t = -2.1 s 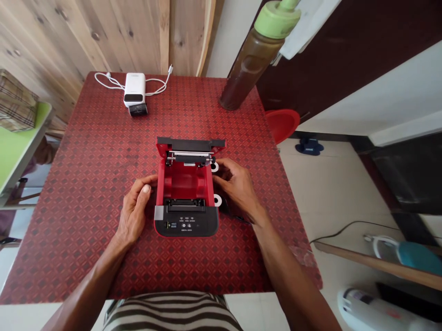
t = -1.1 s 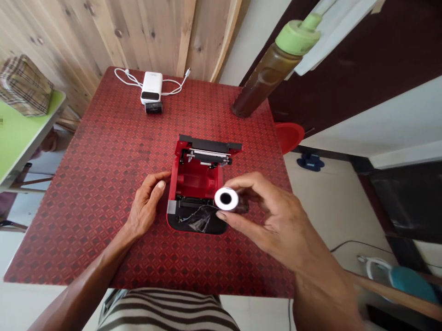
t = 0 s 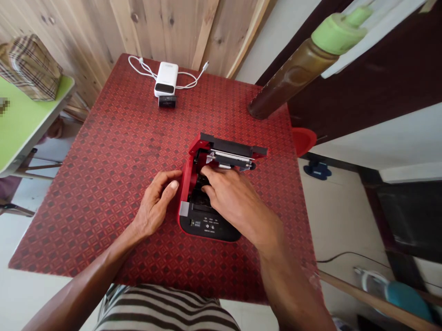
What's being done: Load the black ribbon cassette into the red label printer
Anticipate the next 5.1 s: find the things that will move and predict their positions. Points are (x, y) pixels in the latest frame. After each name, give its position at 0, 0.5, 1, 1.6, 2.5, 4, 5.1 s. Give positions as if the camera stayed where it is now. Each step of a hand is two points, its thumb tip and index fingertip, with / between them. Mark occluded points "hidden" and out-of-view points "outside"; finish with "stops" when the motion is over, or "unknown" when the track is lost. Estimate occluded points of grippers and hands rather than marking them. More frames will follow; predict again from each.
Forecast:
black ribbon roll with white core: (203, 183) (202, 185) (201, 184) (208, 188) (210, 189) hidden hidden
left hand: (178, 179)/(184, 176) (178, 180)/(183, 176) (176, 180)/(182, 175) (184, 189)/(187, 176) (199, 211)/(208, 216) (201, 190)/(191, 160) (188, 201)/(186, 172)
right hand: (212, 184)/(198, 181) (210, 183)/(197, 186) (216, 184)/(193, 181) (218, 204)/(212, 214) (256, 196)/(249, 182) (241, 222)/(230, 209) (249, 227)/(248, 213)

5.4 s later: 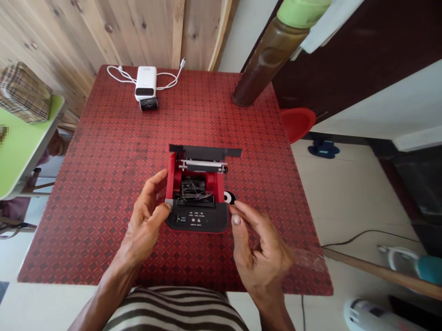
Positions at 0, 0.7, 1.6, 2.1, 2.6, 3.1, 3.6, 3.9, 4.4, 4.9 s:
black ribbon roll with white core: (193, 188) (189, 183) (213, 185) (270, 177) (242, 164) (225, 156) (224, 162) stops
left hand: (172, 198)/(170, 172) (157, 181)/(163, 173) (157, 181)/(165, 176) (157, 182)/(165, 176) (158, 182)/(165, 176) (159, 182)/(165, 176) stops
right hand: (234, 216)/(231, 203) (193, 182)/(188, 185) (215, 193)/(210, 182) (266, 174)/(257, 177) unknown

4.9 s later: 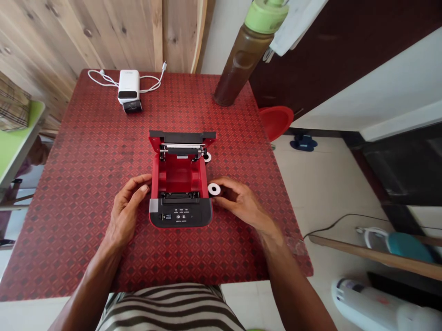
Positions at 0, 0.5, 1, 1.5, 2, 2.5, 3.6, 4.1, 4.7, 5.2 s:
black ribbon roll with white core: (214, 190) (233, 183) (179, 188) (175, 179) (175, 180) (174, 182) (173, 182) (173, 180) (177, 183) (176, 183)
left hand: (147, 185)/(152, 177) (147, 186)/(152, 179) (145, 187)/(151, 181) (145, 188)/(151, 181) (145, 187)/(152, 181) (146, 186)/(150, 179) (145, 181)/(147, 171) (157, 188)/(156, 171) (170, 199)/(176, 201) (167, 205)/(176, 208)
right hand: (212, 197)/(207, 190) (223, 193)/(224, 184) (185, 191)/(171, 182) (184, 178)/(171, 177) (176, 180)/(168, 182) (189, 188)/(170, 190) (180, 186)/(181, 204) (182, 181)/(180, 192) (194, 198)/(192, 207) (198, 149)/(188, 128)

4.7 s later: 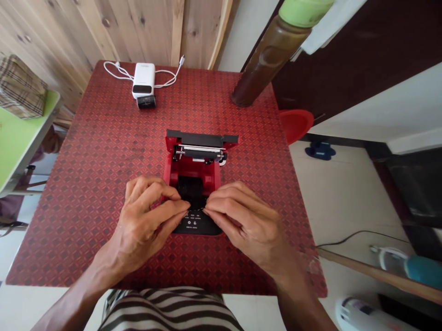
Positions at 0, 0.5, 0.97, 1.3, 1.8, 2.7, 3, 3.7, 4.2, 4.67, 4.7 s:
left hand: (180, 203)/(188, 206) (177, 209)/(187, 213) (174, 216)/(188, 218) (174, 206)/(182, 200) (182, 201)/(194, 203) (193, 225)/(209, 215) (187, 222)/(210, 219) (168, 186)/(164, 164) (167, 203)/(165, 171) stops
right hand: (207, 204)/(205, 215) (219, 154)/(210, 130) (212, 198)/(198, 195) (216, 179)/(197, 171) (217, 169)/(199, 163) (216, 203)/(196, 202) (218, 206)/(200, 197) (222, 213)/(208, 194) (229, 216)/(213, 200) (224, 214)/(211, 200) (224, 214)/(211, 199)

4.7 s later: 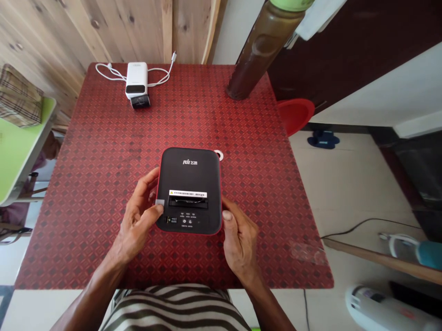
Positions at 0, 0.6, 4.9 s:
black ribbon roll with white core: (219, 155) (219, 155) (202, 190)
left hand: (163, 201)/(160, 170) (165, 199)/(163, 170) (141, 186)/(162, 178)
right hand: (223, 210)/(210, 196) (224, 208)/(209, 195) (204, 199)/(198, 185)

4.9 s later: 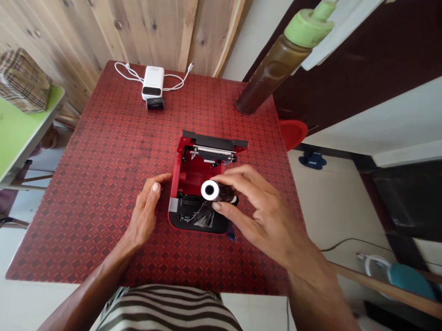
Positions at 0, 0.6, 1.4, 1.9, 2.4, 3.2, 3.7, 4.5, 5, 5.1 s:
black ribbon roll with white core: (215, 191) (194, 180) (193, 185) (195, 185) (196, 185) (196, 182) (196, 182) (191, 184) stops
right hand: (217, 200)/(212, 187) (199, 182)/(192, 185) (208, 193)/(190, 189) (203, 202)/(199, 215) (206, 199)/(210, 215) (205, 193)/(195, 201) (212, 191)/(204, 202) (197, 189)/(192, 194) (199, 178)/(190, 186) (201, 178)/(191, 186)

